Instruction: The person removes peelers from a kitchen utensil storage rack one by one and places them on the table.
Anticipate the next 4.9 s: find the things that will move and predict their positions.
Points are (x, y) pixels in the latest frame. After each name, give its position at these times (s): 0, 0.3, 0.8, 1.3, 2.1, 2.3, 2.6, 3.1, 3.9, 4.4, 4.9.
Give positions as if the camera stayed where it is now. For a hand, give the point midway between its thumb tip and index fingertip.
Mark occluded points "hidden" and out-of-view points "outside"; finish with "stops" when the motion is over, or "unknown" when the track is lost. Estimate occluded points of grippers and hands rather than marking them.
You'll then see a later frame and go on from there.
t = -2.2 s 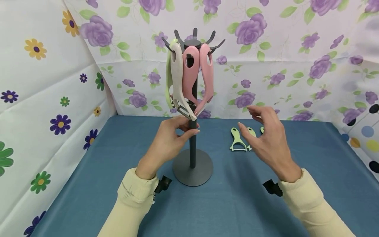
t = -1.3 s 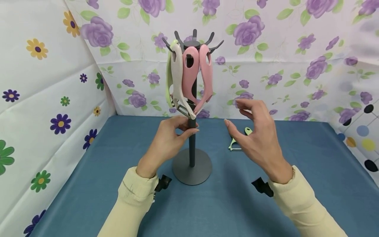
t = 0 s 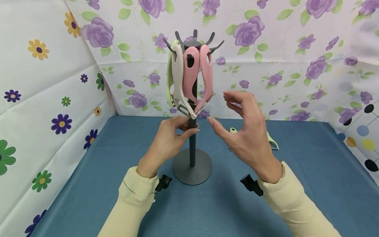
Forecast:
pink peeler: (207, 78) (207, 78) (207, 78) (207, 78) (207, 78) (207, 78) (210, 78) (213, 75) (219, 75) (227, 78) (232, 81)
right hand: (215, 108) (212, 107) (206, 106) (202, 103) (200, 102) (200, 101) (203, 100) (206, 98) (211, 98) (218, 100) (222, 102)

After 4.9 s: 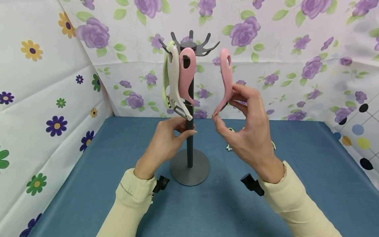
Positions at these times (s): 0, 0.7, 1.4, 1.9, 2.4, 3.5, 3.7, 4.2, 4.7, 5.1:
pink peeler: (228, 82) (234, 87) (241, 92) (244, 93) (249, 93) (256, 95) (256, 95) (259, 97) (261, 98) (263, 98)
right hand: (219, 103) (226, 106) (232, 110) (235, 112) (240, 111) (246, 113) (247, 113) (249, 113) (252, 114) (253, 115)

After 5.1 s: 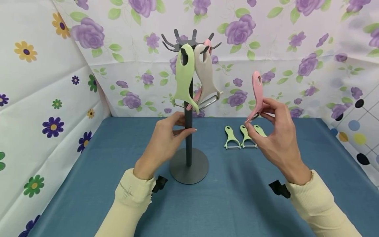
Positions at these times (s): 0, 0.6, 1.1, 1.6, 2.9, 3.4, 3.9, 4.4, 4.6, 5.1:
pink peeler: (258, 96) (261, 99) (263, 100) (265, 102) (269, 105) (271, 107) (273, 109) (274, 112) (274, 113) (277, 114)
right hand: (249, 113) (251, 114) (254, 114) (257, 115) (262, 117) (263, 119) (265, 120) (267, 122) (267, 122) (269, 123)

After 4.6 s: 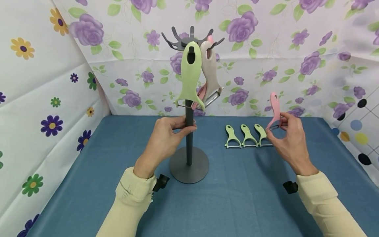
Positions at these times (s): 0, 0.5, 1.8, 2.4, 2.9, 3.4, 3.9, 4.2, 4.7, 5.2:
pink peeler: (276, 112) (278, 113) (282, 117) (283, 119) (282, 120) (282, 122) (281, 126) (282, 128) (281, 130) (280, 132)
right hand: (269, 122) (271, 123) (276, 125) (278, 127) (278, 128) (277, 131) (278, 133) (278, 135) (277, 136) (277, 138)

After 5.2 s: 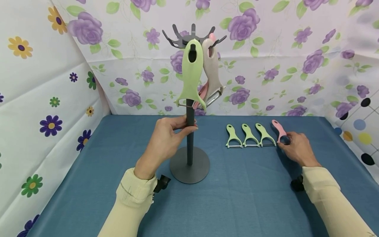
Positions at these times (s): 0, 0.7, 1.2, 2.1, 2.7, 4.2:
right hand: (278, 138) (277, 139) (277, 140) (280, 137) (277, 134) (265, 120)

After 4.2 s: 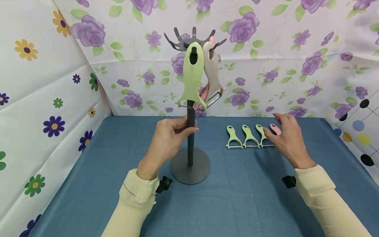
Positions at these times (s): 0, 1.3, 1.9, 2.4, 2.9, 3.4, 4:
right hand: (265, 121) (254, 115) (248, 113) (244, 111) (242, 109) (236, 107) (230, 106)

